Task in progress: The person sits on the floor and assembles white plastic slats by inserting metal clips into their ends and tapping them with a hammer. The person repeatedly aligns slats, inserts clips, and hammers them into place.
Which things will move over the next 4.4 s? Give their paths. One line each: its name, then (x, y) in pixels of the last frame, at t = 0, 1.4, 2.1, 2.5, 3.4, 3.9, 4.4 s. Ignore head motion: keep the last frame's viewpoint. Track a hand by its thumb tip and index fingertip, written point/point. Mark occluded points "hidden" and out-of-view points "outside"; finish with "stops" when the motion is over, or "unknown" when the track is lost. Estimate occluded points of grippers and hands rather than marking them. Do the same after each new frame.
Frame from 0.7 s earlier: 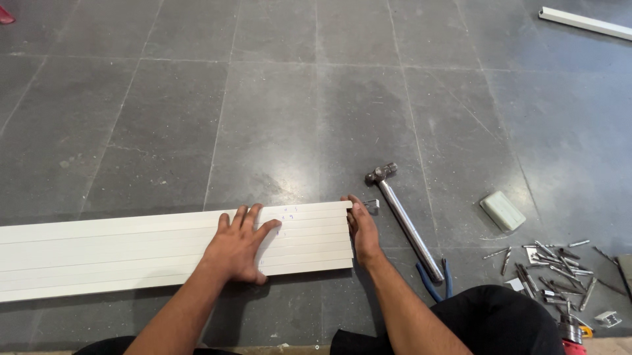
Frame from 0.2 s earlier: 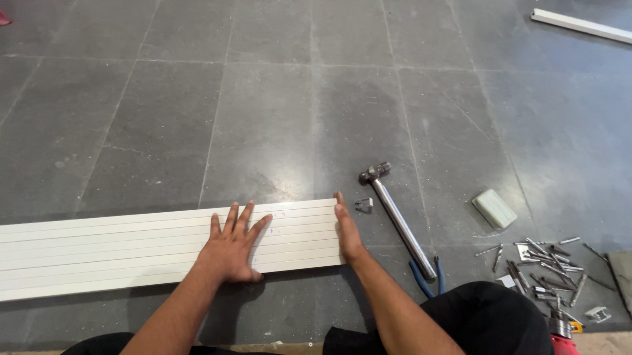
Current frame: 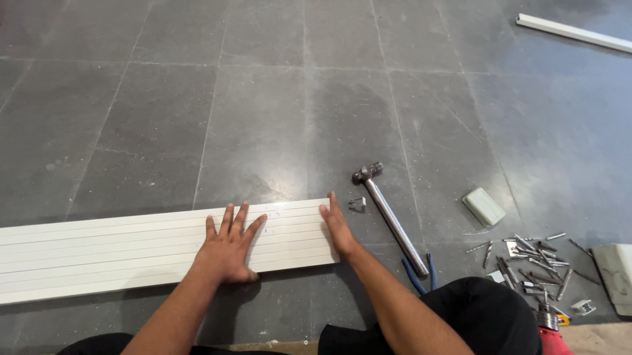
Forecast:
ball-peen hammer with steel handle: (389, 215) (389, 215) (389, 215) (373, 215) (374, 248) (367, 211) (358, 217)
small metal clip: (357, 204) (321, 267) (322, 272) (324, 272) (322, 270) (317, 259) (318, 262)
white plastic slat: hidden (148, 311) (192, 278) (187, 281) (186, 288) (216, 293) (216, 293)
left hand: (251, 283)/(262, 216) (316, 279)/(312, 266) (322, 279)/(318, 266) (323, 281)/(319, 267) (320, 279)/(317, 266) (319, 268)/(313, 252) (313, 270)/(311, 257)
right hand: (319, 207)/(333, 193) (341, 263)/(342, 265) (362, 220)/(365, 215) (372, 222)/(381, 208) (379, 260)/(383, 259) (366, 226)/(373, 236) (359, 236)/(365, 241)

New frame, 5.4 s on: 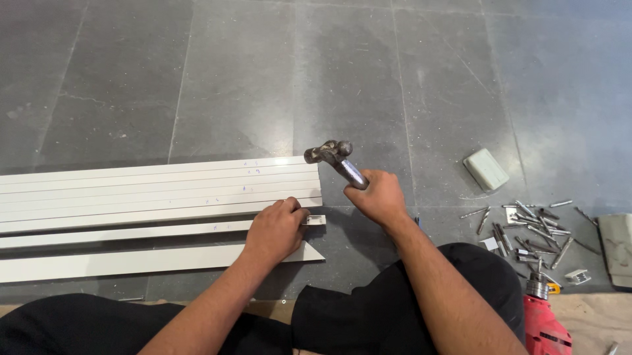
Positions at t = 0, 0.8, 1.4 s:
ball-peen hammer with steel handle: (345, 168) (326, 180) (312, 189)
right hand: (352, 191)/(358, 195) (324, 207)/(338, 201) (313, 222)/(332, 211)

